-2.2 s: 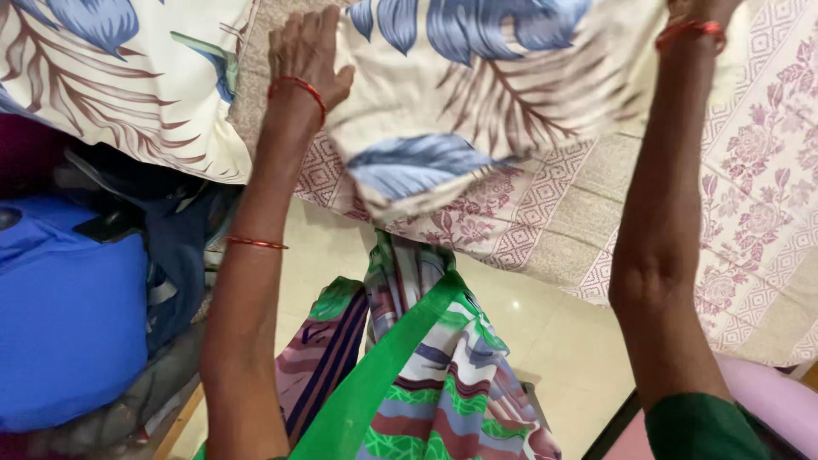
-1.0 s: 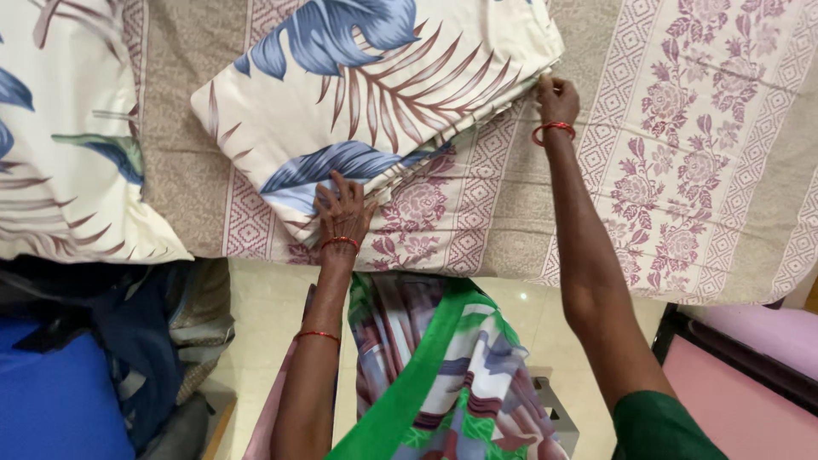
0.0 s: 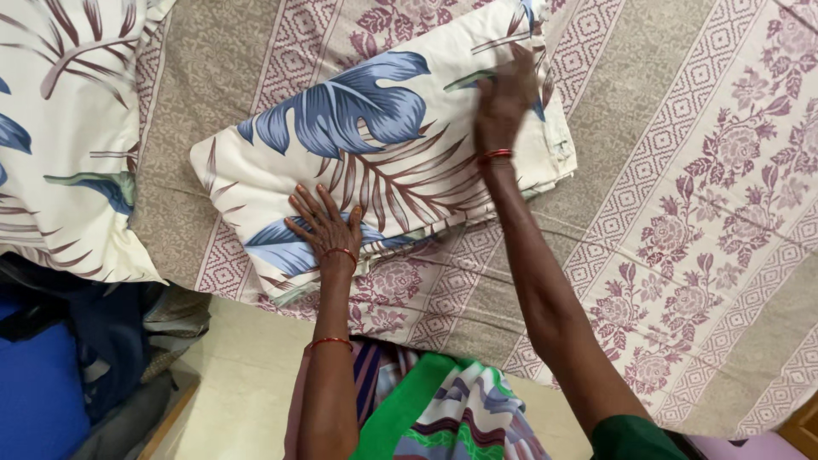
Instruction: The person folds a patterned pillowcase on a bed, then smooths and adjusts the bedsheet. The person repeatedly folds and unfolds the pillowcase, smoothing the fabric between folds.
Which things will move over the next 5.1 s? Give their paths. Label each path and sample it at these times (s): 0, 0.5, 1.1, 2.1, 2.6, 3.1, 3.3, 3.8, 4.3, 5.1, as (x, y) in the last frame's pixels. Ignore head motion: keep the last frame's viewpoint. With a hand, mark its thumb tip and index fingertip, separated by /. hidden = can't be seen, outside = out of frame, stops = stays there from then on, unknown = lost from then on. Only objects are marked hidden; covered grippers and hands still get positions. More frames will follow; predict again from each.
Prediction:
folded leaf-print pillowcase: (390, 156) (386, 151) (389, 155) (392, 138) (391, 139) (385, 144) (376, 143) (385, 138) (380, 128) (345, 106)
left hand: (359, 208)/(315, 186) (356, 203)/(318, 184) (217, 218)/(182, 204) (296, 246)/(295, 240) (301, 251)/(298, 246) (289, 262)/(257, 263) (324, 203)/(286, 180) (340, 195)/(309, 170) (309, 191)/(265, 176) (276, 150)/(267, 150)
right hand: (503, 71)/(527, 41) (466, 97)/(483, 66) (401, 178)/(416, 146) (412, 188)/(389, 181) (547, 140)/(539, 134) (531, 163)/(520, 147) (448, 147)/(456, 114) (412, 60)/(414, 22) (516, 97)/(555, 80) (356, 202)/(353, 160)

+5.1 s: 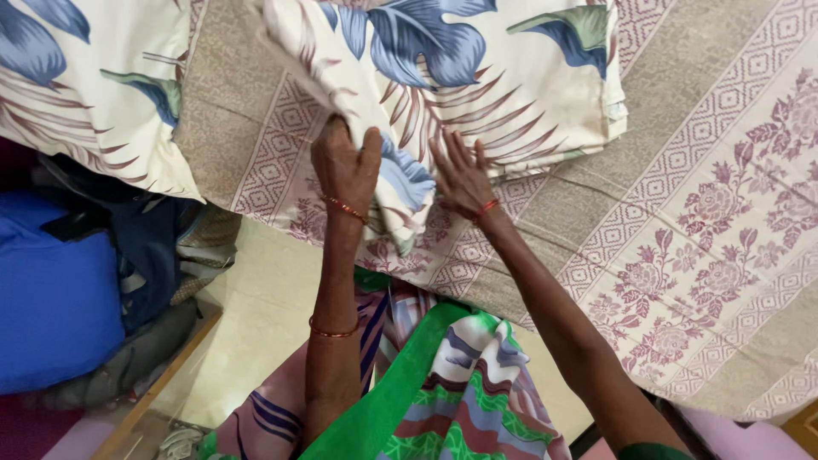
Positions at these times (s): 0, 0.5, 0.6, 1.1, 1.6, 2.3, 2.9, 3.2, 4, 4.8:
folded leaf-print pillowcase: (447, 89) (503, 66) (523, 70) (553, 115) (560, 139) (557, 131) (581, 114) (564, 150) (486, 156) (465, 133)
left hand: (377, 133)/(365, 130) (550, 50)/(534, 22) (493, 12)/outside (469, 82)/(440, 88) (522, 105)/(495, 98) (537, 102)/(547, 62) (505, 123)/(474, 119) (494, 175)/(466, 158) (413, 169)/(397, 159) (435, 136)/(410, 106)
right hand: (430, 188)/(436, 144) (569, 161)/(543, 154) (572, 157)/(557, 158) (589, 183)/(584, 174) (633, 143)/(642, 159) (604, 102)/(631, 76) (612, 172)/(626, 178) (598, 197)/(622, 193) (560, 142)/(567, 132) (512, 181)/(550, 181)

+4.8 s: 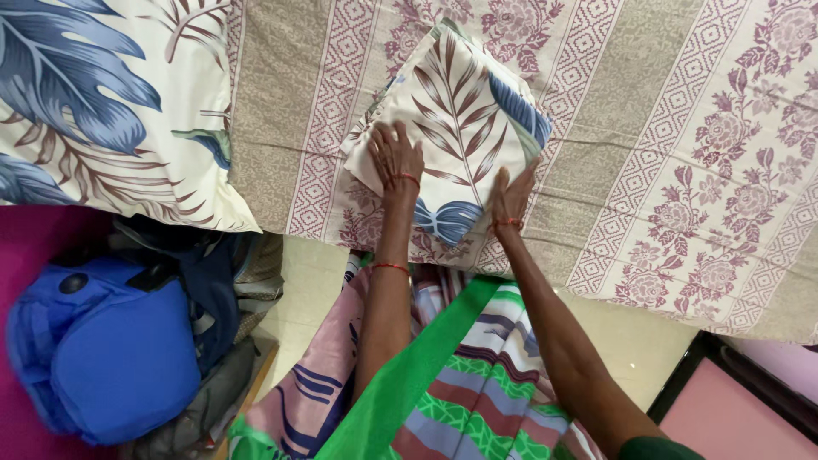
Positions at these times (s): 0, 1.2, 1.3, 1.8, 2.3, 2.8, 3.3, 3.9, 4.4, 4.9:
folded leaf-print pillowcase: (450, 130) (448, 123) (445, 119) (441, 56) stops
pink and beige floral bedsheet: (575, 153) (575, 153) (575, 153) (715, 88) (698, 20) (736, 16) outside outside outside outside
left hand: (421, 139)/(392, 117) (419, 180)/(379, 162) (436, 196)/(413, 168) (470, 188)/(460, 166) (469, 170)/(460, 149) (542, 173)/(546, 152) (644, 177)/(657, 155) (726, 167)/(769, 168) (773, 165)/outside (797, 144)/outside
right hand: (502, 165)/(542, 156) (493, 192)/(507, 177) (486, 191)/(506, 172) (462, 201)/(474, 182) (471, 187)/(479, 176) (571, 168)/(579, 162) (745, 181)/(751, 179) outside outside outside

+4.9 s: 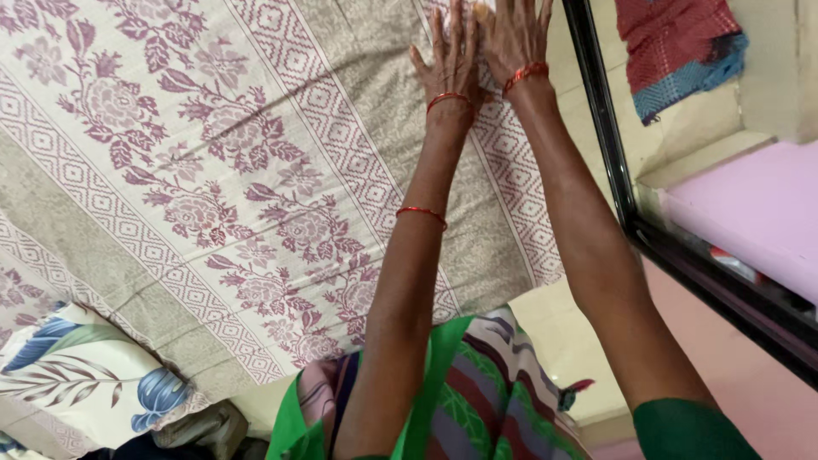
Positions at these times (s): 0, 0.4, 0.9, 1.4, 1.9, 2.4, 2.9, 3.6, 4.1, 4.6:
pink and beige floral bedsheet: (256, 179) (282, 221) (319, 273) (344, 326) (355, 340) (361, 337) (365, 326) (358, 350) (338, 354) (310, 382)
left hand: (489, 90)/outside (527, 249)/(531, 181) (515, 307)/(539, 264) (450, 327)/(468, 304) (432, 341)/(412, 329) (383, 358)/(393, 327) (387, 352)/(394, 328) (373, 375)/(329, 361) (327, 395)/(327, 382) (307, 411)/(322, 399)
right hand: (485, 14)/outside (555, 203)/(581, 179) (581, 219)/(583, 216) (540, 258)/(532, 247) (472, 298)/(463, 291) (487, 299)/(463, 293) (492, 293)/(476, 283) (414, 342)/(409, 338) (394, 342)/(387, 333) (380, 391)/(381, 386)

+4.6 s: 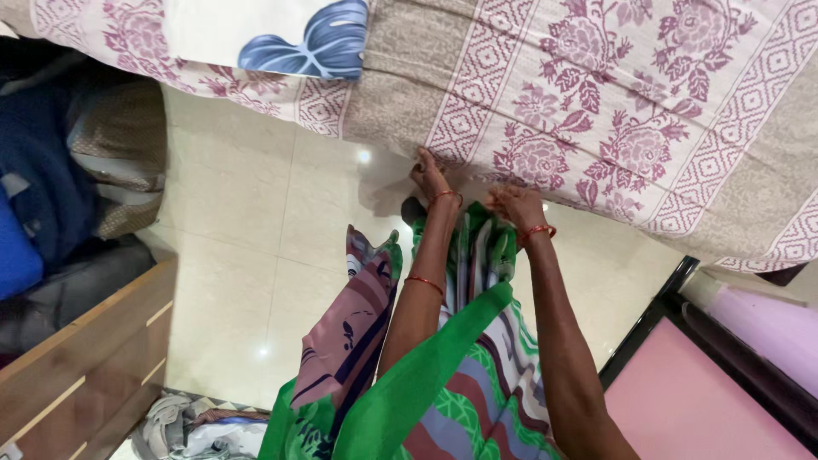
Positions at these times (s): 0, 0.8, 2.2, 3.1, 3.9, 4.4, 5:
folded leaf-print pillowcase: (266, 32) (266, 32) outside (255, 18) stops
pink and beige floral bedsheet: (537, 102) (533, 57) (387, 75) (366, 87) (390, 91) (409, 101) (403, 96)
left hand: (422, 143)/(412, 154) (416, 149)/(427, 108) (164, 19)/outside (262, 138)/(258, 134) (265, 139)/(267, 107) (289, 145)/(282, 120) (338, 164)/(336, 137)
right hand: (502, 188)/(496, 188) (461, 150)/(478, 107) (289, 61)/(330, 43) (305, 149)/(298, 146) (294, 150)/(297, 118) (341, 165)/(331, 148) (345, 167)/(352, 140)

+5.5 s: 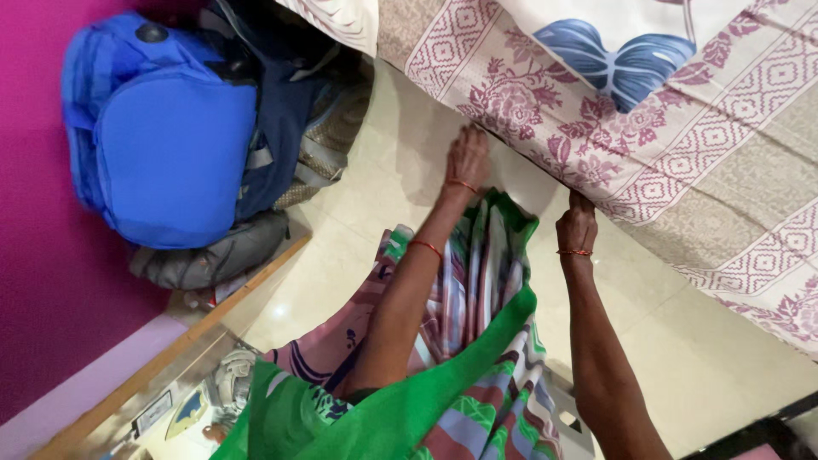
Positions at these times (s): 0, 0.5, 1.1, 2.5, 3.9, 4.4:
pink and beige floral bedsheet: (665, 147) (642, 139) (617, 140) outside outside outside
leaf-print pillow: (339, 18) (339, 18) (339, 18) outside outside outside
left hand: (482, 151)/(480, 130) (430, 122)/(442, 92) (427, 111)/(430, 105) outside outside outside
right hand: (574, 214)/(574, 185) (455, 143)/(454, 107) (444, 132)/(442, 106) (371, 51)/(380, 55) outside outside

